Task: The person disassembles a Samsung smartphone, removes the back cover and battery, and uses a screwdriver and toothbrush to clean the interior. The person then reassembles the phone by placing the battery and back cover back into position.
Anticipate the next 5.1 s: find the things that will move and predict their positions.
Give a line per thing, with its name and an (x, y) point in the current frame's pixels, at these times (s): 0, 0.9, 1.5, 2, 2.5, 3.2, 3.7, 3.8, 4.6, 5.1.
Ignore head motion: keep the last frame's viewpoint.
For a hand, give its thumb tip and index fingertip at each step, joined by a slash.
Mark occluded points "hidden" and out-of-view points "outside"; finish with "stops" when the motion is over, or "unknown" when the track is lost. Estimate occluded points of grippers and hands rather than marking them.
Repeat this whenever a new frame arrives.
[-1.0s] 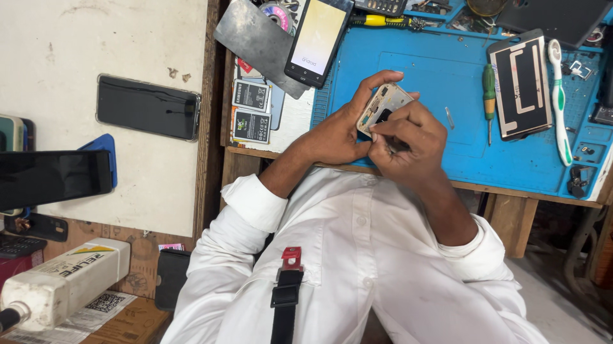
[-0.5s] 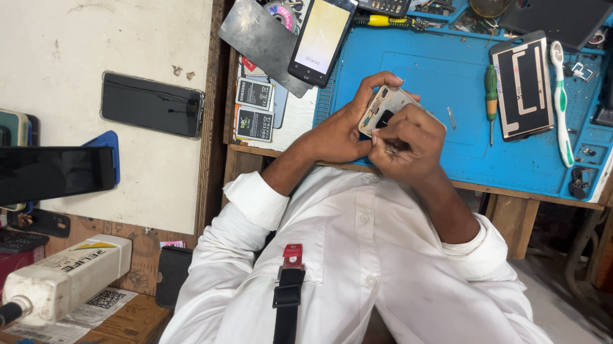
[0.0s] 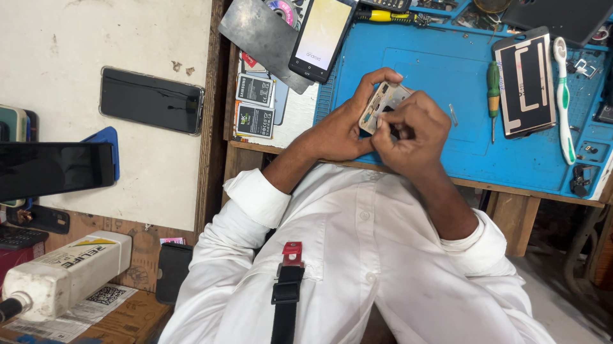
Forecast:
right hand: (380, 126)/(385, 123) (377, 130)/(382, 128) (380, 126)/(387, 124) (380, 126)/(386, 125) (380, 126)/(386, 123) (386, 121)/(389, 118) (381, 125)/(385, 125) (381, 123)/(386, 123) (371, 137)/(376, 135) (376, 127)/(381, 127)

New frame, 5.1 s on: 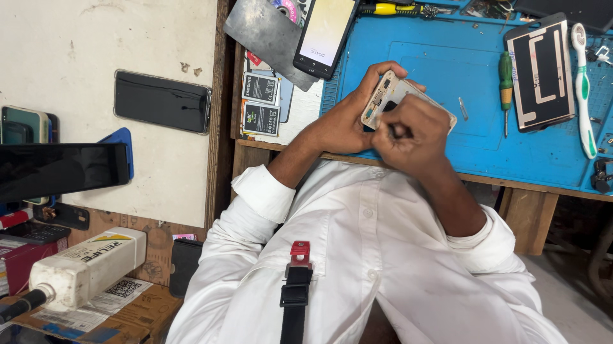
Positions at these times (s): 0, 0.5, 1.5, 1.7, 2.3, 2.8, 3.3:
opened silver smartphone body: (406, 110) (405, 112) (399, 109) (403, 113) (398, 110) (397, 109) (403, 128)
left hand: (393, 136)/(402, 70) (393, 140)/(403, 72) (396, 140)/(405, 70) (395, 150)/(405, 63) (391, 146)/(402, 65) (390, 143)/(401, 66) (385, 159)/(412, 76)
right hand: (382, 121)/(386, 120) (380, 129)/(383, 129) (390, 116)/(393, 115) (403, 108)/(405, 103) (391, 110)/(392, 104) (383, 118)/(384, 112) (378, 128)/(379, 119)

